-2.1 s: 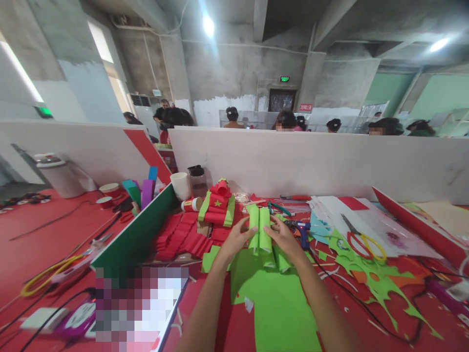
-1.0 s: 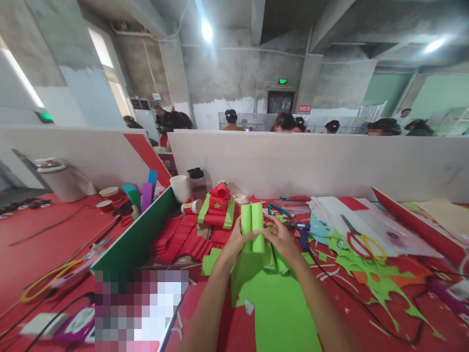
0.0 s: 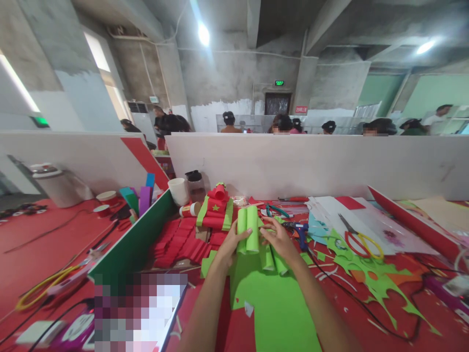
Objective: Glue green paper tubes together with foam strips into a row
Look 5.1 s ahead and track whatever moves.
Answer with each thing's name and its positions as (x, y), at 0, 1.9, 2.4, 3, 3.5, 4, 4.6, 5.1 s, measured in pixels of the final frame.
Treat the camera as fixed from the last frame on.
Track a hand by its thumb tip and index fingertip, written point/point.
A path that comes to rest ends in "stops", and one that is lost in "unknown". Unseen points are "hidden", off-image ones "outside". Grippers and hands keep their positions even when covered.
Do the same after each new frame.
joined pair of green paper tubes: (248, 230) (247, 228) (253, 233) (257, 234) (254, 232) (256, 235) (253, 233) (250, 230)
blue hot glue gun: (300, 233) hidden (301, 223) (298, 221) (295, 226) (298, 222) (295, 226) (287, 232)
left hand: (254, 229)/(243, 218) (252, 229)/(241, 218) (261, 236)/(248, 216) (263, 239)/(252, 218) (260, 234)/(248, 218) (262, 238)/(252, 218) (258, 234)/(248, 219) (254, 231)/(245, 219)

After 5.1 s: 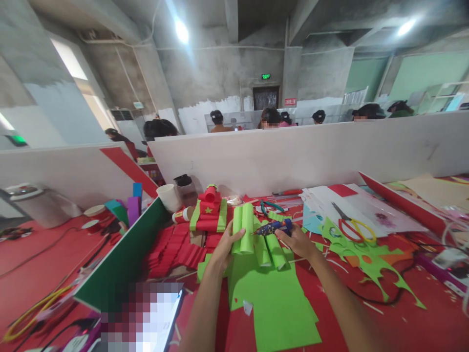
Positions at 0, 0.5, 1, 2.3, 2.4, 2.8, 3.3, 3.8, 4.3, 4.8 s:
joined pair of green paper tubes: (243, 229) (245, 230) (242, 229) (249, 236) (250, 236) (243, 230) (238, 227) stops
blue hot glue gun: (278, 228) (281, 222) (277, 229) (288, 217) (289, 216) (278, 228) (280, 223) (303, 210) (307, 215) (298, 221)
left hand: (247, 230)/(238, 218) (248, 231)/(240, 219) (246, 229)/(238, 219) (252, 238)/(246, 222) (253, 238)/(246, 222) (247, 231)/(240, 220) (241, 226)/(234, 218) stops
right hand: (276, 231)/(281, 239) (278, 226)/(285, 237) (274, 233)/(278, 241) (284, 218)/(288, 231) (284, 218)/(288, 231) (276, 232)/(282, 242) (287, 237)/(282, 239) (297, 219)/(298, 218) (302, 222)/(304, 220) (299, 228)/(305, 224)

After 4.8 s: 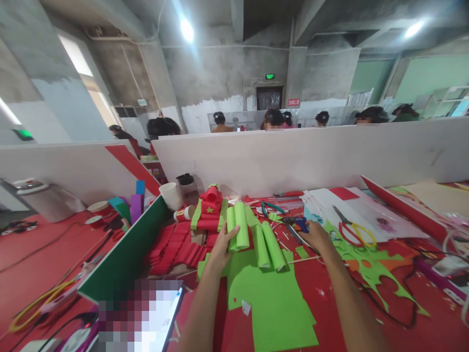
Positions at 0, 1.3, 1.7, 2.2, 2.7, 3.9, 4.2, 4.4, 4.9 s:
joined pair of green paper tubes: (237, 227) (237, 222) (250, 227) stops
green paper tube: (261, 245) (274, 227) (278, 232) (273, 234) (272, 237) (271, 239) (274, 232) (273, 234) (272, 238)
left hand: (240, 227)/(231, 219) (244, 222)/(231, 211) (258, 230)/(243, 214) (260, 231)/(244, 210) (262, 232)/(245, 211) (263, 234)/(246, 210) (264, 238)/(255, 213) (263, 238)/(256, 216) (265, 242)/(261, 220)
right hand: (299, 231)/(304, 227) (278, 215)/(272, 221) (276, 220)/(274, 217) (275, 222)/(272, 213) (271, 226)/(269, 214) (270, 229)/(268, 217) (270, 236)/(268, 217) (269, 237)/(266, 220) (275, 228)/(266, 215)

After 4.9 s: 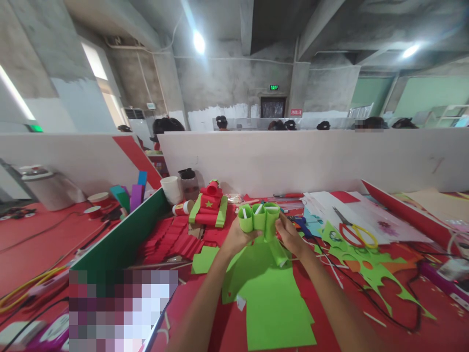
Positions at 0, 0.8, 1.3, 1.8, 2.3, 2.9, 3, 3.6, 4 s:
green paper tube: (271, 219) (267, 224) (269, 223) (268, 223) (265, 225) (266, 225) (267, 226) (270, 230) (262, 222)
left hand: (263, 234)/(260, 213) (254, 218)/(247, 209) (249, 215)/(251, 215) unknown
right hand: (274, 220)/(265, 209) (272, 216)/(266, 209) (272, 216)/(266, 216) (272, 217)/(266, 216) (272, 218)/(268, 213) (272, 219)/(269, 212) (271, 220)/(268, 212) (267, 230)/(264, 213) (268, 222)/(264, 213)

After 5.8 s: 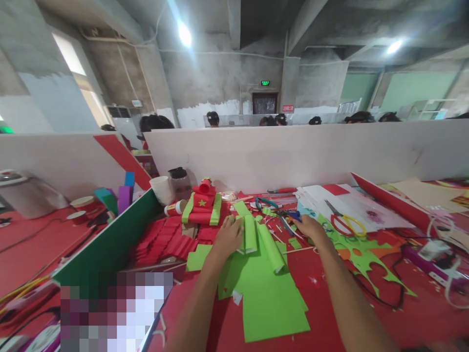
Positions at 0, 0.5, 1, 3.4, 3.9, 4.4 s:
joined pair of green paper tubes: (240, 238) (241, 238) (240, 238) (245, 245) (250, 246) (251, 249)
blue hot glue gun: (292, 215) (295, 198) (274, 215) (269, 210) (267, 211) (265, 212)
left hand: (242, 229)/(243, 220) (251, 231)/(251, 222) (238, 231)/(245, 221) (250, 218)/(247, 222) (244, 213)/(247, 214) (236, 214)/(241, 219)
right hand: (295, 221)/(300, 223) (298, 205)/(297, 206) (271, 223)/(266, 225) (262, 218)/(262, 215) (261, 220)/(261, 217) (259, 222)/(259, 219)

